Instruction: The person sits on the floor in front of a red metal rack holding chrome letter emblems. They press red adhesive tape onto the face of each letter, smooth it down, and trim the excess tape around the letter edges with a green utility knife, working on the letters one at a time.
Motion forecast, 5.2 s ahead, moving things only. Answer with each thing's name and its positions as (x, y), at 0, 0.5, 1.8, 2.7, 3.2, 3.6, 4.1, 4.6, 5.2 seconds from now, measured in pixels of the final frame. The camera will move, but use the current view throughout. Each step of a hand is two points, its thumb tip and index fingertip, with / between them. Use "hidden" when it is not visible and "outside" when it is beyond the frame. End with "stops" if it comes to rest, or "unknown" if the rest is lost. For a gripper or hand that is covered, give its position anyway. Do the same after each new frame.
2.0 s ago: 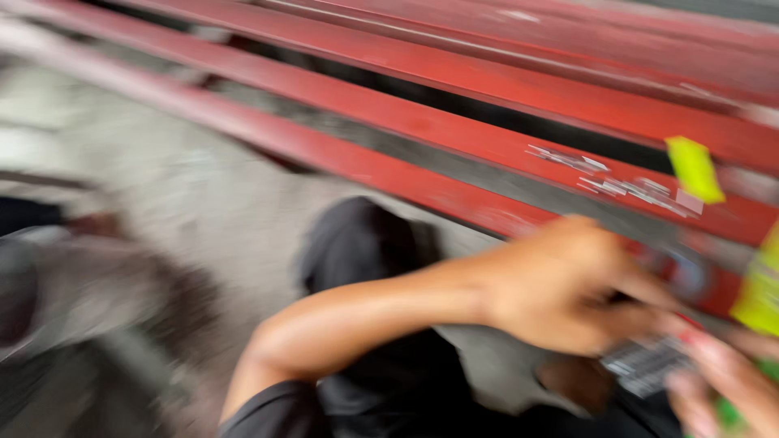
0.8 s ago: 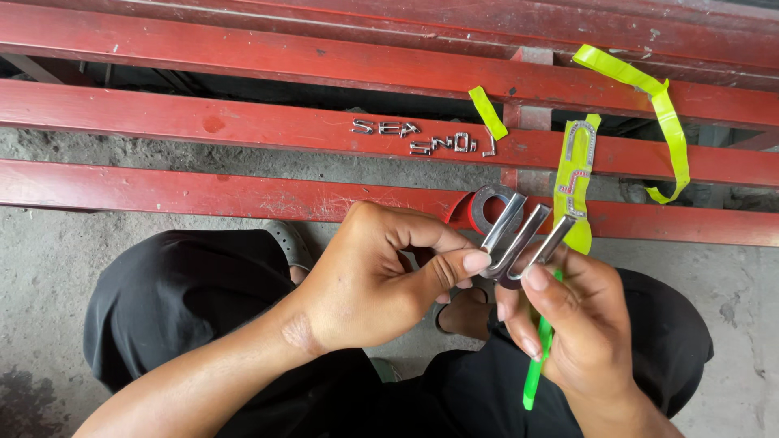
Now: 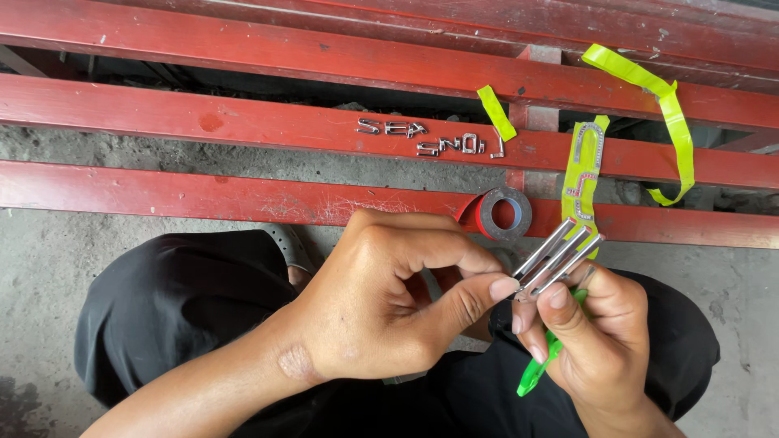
chrome W-shaped letter emblem: (554, 260) (548, 262) (498, 261) (372, 197) (360, 194) (362, 198) (361, 199) (355, 209) (359, 214)
green utility knife: (547, 347) (538, 349) (531, 323) (471, 280) (439, 244) (414, 232) (406, 231) (409, 231) (414, 233)
left hand: (503, 285)/(506, 283) (490, 300)/(508, 296) (452, 275)/(469, 257) (348, 210)/(361, 186) (349, 207)/(373, 161) (344, 202)/(357, 183) (347, 212)/(343, 196) (347, 191)/(345, 192) (345, 199)/(343, 197)
right hand: (560, 294)/(531, 288) (551, 293)/(525, 297) (503, 290)/(486, 284) (445, 275)/(444, 251) (421, 236)/(434, 227) (402, 222)/(406, 215) (393, 223)/(397, 209) (396, 223)/(408, 218) (401, 226)/(413, 220)

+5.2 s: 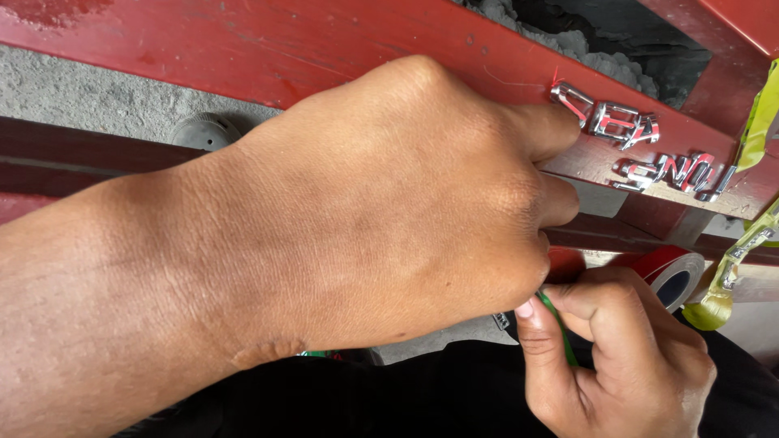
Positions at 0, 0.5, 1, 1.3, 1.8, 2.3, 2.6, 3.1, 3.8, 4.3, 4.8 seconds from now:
chrome W-shaped letter emblem: (503, 320) (500, 324) (496, 329) hidden hidden hidden hidden (483, 321) (495, 324) hidden hidden
green utility knife: (560, 328) (561, 333) (566, 343) (567, 351) (562, 346) (558, 342) (554, 341) (562, 298) (548, 326) (547, 345) hidden
left hand: (458, 256)/(449, 245) (468, 256)/(451, 247) (485, 256)/(461, 259) (490, 264)/(472, 257) (468, 255)/(441, 249) (436, 250)/(413, 243) (425, 250)/(401, 245) (415, 269)/(401, 253) (463, 267)/(446, 250) (468, 270)/(428, 266) (463, 264)/(408, 274)
right hand: (523, 292)/(559, 297) (527, 295)/(562, 293) (527, 299)/(555, 299) (528, 302)/(549, 300) (529, 296)/(531, 273) (519, 298)/(526, 275) (517, 299)/(518, 263) (541, 292)/(575, 304) (512, 299)/(542, 309) (503, 292)/(540, 309) (504, 293)/(544, 313)

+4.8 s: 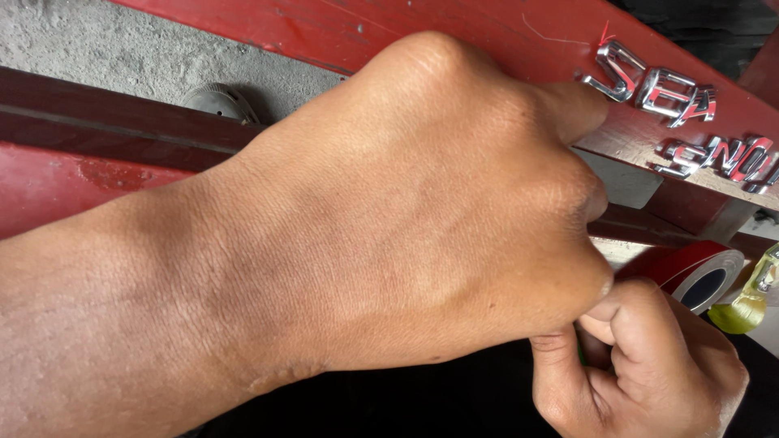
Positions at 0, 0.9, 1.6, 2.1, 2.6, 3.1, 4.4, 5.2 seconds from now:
chrome W-shaped letter emblem: hidden hidden hidden hidden hidden hidden (555, 262) (534, 248)
green utility knife: hidden hidden hidden hidden (579, 353) (573, 351) (562, 329) (548, 328)
left hand: (502, 258)/(440, 267) (495, 249)/(433, 263) (510, 251)/(443, 262) (508, 249)/(446, 259) (502, 246)/(431, 266) (448, 241)/(406, 255) (463, 315)/(538, 232) (446, 294)/(527, 229)
right hand: (535, 290)/(579, 314) (535, 288)/(579, 315) (544, 293)/(582, 311) (546, 291)/(579, 303) (556, 295)/(570, 263) (533, 302)/(549, 289) (524, 293)/(551, 290) (503, 303)/(530, 291)

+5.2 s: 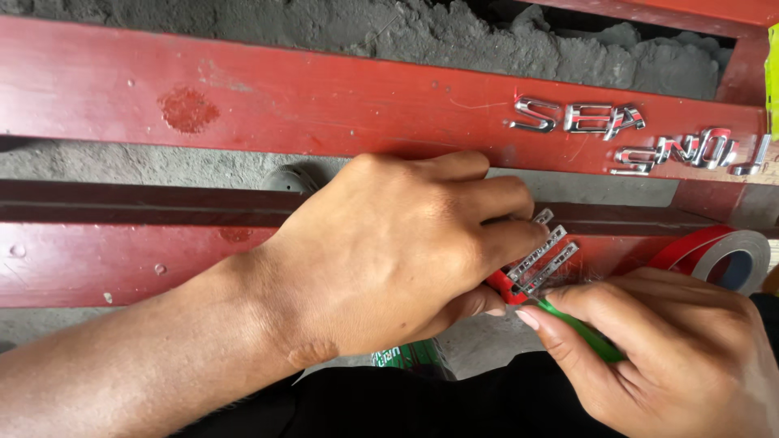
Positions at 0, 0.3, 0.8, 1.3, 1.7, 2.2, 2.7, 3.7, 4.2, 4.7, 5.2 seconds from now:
chrome W-shaped letter emblem: (533, 258) (534, 253) (529, 252) (529, 254) (533, 252) (547, 245) (549, 246) (622, 324) outside outside outside
green utility knife: (581, 331) (568, 333) (569, 335) (569, 337) (570, 340) (532, 315) (537, 315) (663, 370) outside outside outside
left hand: (470, 305)/(522, 243) (483, 306)/(513, 248) (487, 300)/(497, 254) (482, 281)/(499, 253) (477, 277)/(482, 260) (470, 288)/(474, 281) (468, 292)/(470, 287) (542, 352)/(595, 287) unknown
right hand: (535, 313)/(558, 299) (524, 311)/(551, 304) (522, 310)/(542, 301) (521, 308)/(543, 305) (528, 315)/(552, 315) (540, 322)/(564, 328) (548, 333)/(565, 328) (600, 337)/(594, 310) outside outside outside

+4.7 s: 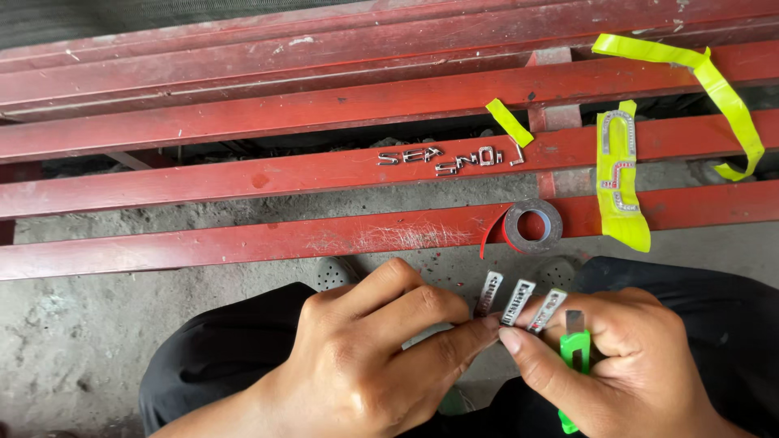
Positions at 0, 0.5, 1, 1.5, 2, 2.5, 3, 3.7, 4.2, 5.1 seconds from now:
chrome W-shaped letter emblem: (517, 304) (506, 322) (491, 294) (574, 276) (568, 260) (539, 252) (513, 251) (413, 242) stops
green utility knife: (573, 365) (563, 365) (537, 334) (591, 335) (595, 325) (584, 324) (570, 332) (513, 354) (538, 350) (612, 275)
left hand: (449, 344)/(492, 319) (449, 345)/(485, 318) (456, 319)/(470, 307) (469, 334)/(423, 319) (462, 319)/(431, 313) (443, 320)/(473, 299) (462, 326)/(437, 300) (397, 241)/(401, 224) (459, 360)/(459, 301) (456, 343)/(447, 336)
right hand: (513, 342)/(517, 333) (506, 346)/(522, 338) (505, 286)/(520, 284) (552, 300)/(552, 304) (550, 296)/(544, 310) (543, 281)/(546, 318) (531, 277)/(531, 316) (496, 323)/(503, 357) (551, 343)/(569, 353) (563, 268)/(589, 272)

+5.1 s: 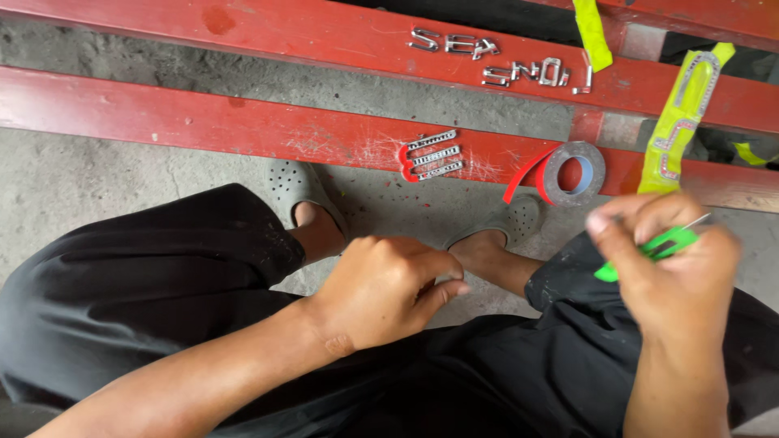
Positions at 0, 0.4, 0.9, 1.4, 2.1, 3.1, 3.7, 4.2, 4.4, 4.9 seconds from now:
green utility knife: (651, 249) (620, 188) (642, 227) (562, 240) (481, 269) (467, 280) (472, 272) (470, 266) (469, 261) (469, 255)
roll of red adhesive tape: (570, 174) (572, 176) (556, 189) (504, 218) (452, 244) (451, 242) (456, 239) (454, 233) (451, 228) (450, 224)
left hand: (459, 290)/(450, 280) (435, 224)/(449, 195) (503, 186)/(493, 180) (469, 157)/(479, 141) (422, 145)/(435, 139) (411, 136)/(436, 138) (423, 135)/(430, 131) (415, 127)/(433, 120) (410, 128)/(434, 120) (418, 131)/(434, 123)
right hand: (593, 229)/(626, 241) (574, 174)/(598, 139) (573, 188)/(620, 172) (494, 220)/(508, 181) (439, 230)/(445, 204) (446, 233)/(444, 205) (452, 225)/(449, 198) (449, 224)/(447, 191) (448, 223)/(445, 186) (448, 219)/(444, 179)

